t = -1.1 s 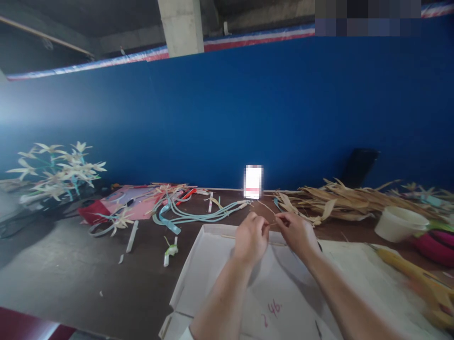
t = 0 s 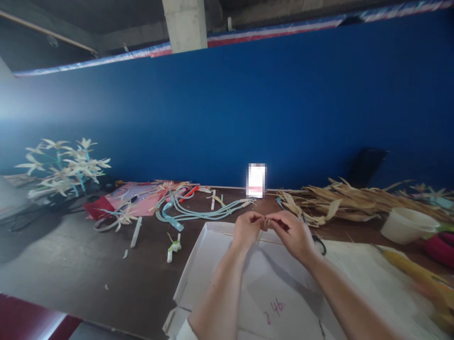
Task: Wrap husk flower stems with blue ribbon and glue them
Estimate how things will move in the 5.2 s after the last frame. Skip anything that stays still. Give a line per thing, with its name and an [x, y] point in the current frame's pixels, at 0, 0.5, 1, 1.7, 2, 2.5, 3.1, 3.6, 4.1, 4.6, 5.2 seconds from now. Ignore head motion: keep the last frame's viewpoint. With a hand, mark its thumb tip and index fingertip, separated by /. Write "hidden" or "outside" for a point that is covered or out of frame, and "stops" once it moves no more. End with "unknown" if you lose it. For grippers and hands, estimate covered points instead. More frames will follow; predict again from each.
thin pale husk strip: [267, 218] [265, 216] [276, 210] [270, 212] [269, 212] [270, 212] [271, 212] [269, 212] [269, 212] [269, 212] [276, 211]
left hand: [264, 218]/[267, 222] [247, 216]/[250, 217] [245, 215]/[246, 205] [271, 221]/[272, 222] [265, 219]/[266, 220] [266, 220]/[269, 218] [265, 223]/[266, 224] [265, 222]/[267, 221] [267, 224]/[265, 224] [269, 222]/[267, 220] [262, 226]/[260, 224]
right hand: [272, 220]/[266, 218] [276, 218]/[271, 217] [284, 212]/[282, 212] [275, 217]/[271, 216] [271, 217]/[268, 218] [272, 217]/[272, 220] [272, 216]/[271, 219] [271, 217]/[269, 220] [271, 219]/[269, 221] [271, 218]/[270, 220] [278, 214]/[277, 215]

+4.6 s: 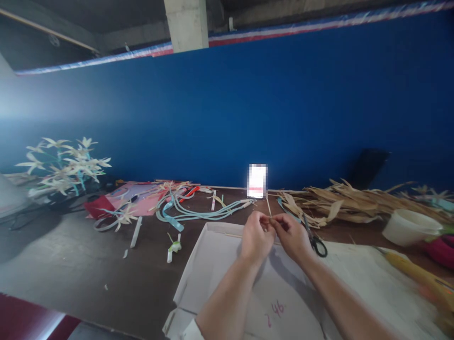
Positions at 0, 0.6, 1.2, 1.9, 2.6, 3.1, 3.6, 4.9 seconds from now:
thin pale husk strip: [270, 213] [278, 212] [270, 214] [283, 216] [281, 215] [280, 213] [270, 212] [271, 215]
left hand: [270, 223]/[268, 221] [263, 227]/[261, 225] [269, 223]/[270, 221] [270, 226]/[272, 228] [273, 225]/[275, 226] [275, 221]/[277, 228] [271, 221]/[274, 225] [270, 222]/[274, 227]
right hand: [272, 219]/[271, 221] [279, 215]/[278, 216] [273, 218]/[271, 220] [282, 212]/[283, 218] [280, 213]/[279, 218] [279, 213]/[279, 219] [275, 216]/[273, 211] [280, 213]/[274, 211]

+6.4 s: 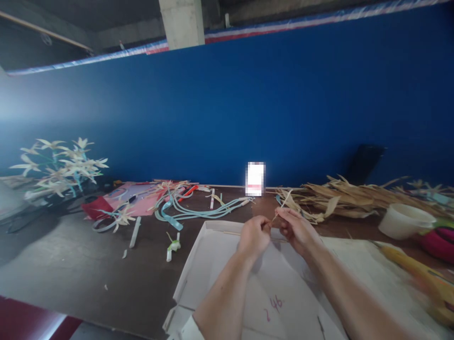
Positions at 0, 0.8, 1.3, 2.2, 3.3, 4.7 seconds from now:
left hand: [268, 225]/[272, 228] [266, 223]/[269, 228] [266, 223]/[269, 228] [269, 220]/[272, 221] [271, 221]/[272, 230] [265, 218]/[267, 217]
right hand: [279, 210]/[279, 211] [279, 209]/[280, 212] [274, 211]/[273, 214] [270, 216]/[268, 217] [275, 215]/[274, 222] [279, 212]/[275, 210]

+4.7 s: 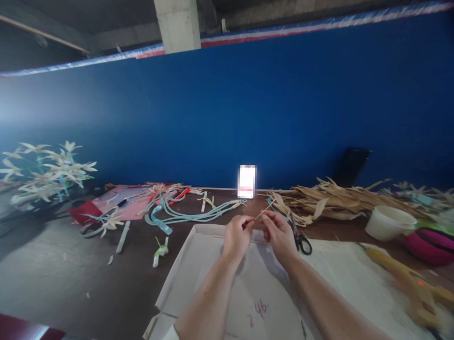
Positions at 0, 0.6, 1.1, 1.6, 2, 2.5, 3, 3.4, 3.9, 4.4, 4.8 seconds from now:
right hand: [265, 215]/[263, 214] [273, 210]/[274, 214] [268, 214]/[268, 214] [261, 218]/[261, 213] [261, 218]/[260, 212] [266, 214]/[263, 216] [266, 214]/[264, 217] [267, 214]/[265, 216] [259, 220]/[257, 219] [260, 219]/[258, 220] [262, 218]/[260, 219]

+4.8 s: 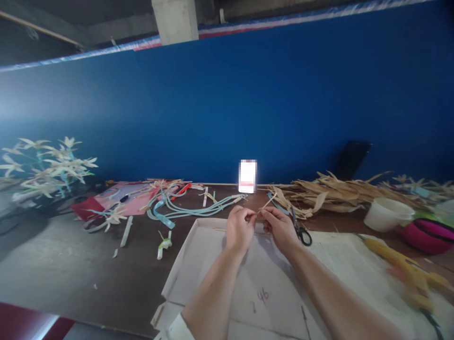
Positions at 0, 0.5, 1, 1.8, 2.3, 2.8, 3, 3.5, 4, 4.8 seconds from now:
left hand: [255, 215]/[256, 216] [252, 215]/[253, 216] [252, 215]/[253, 216] [253, 217]/[254, 216] [243, 206]/[244, 204] [241, 208]/[244, 203] [234, 203]/[235, 198] [256, 216]/[258, 218] stops

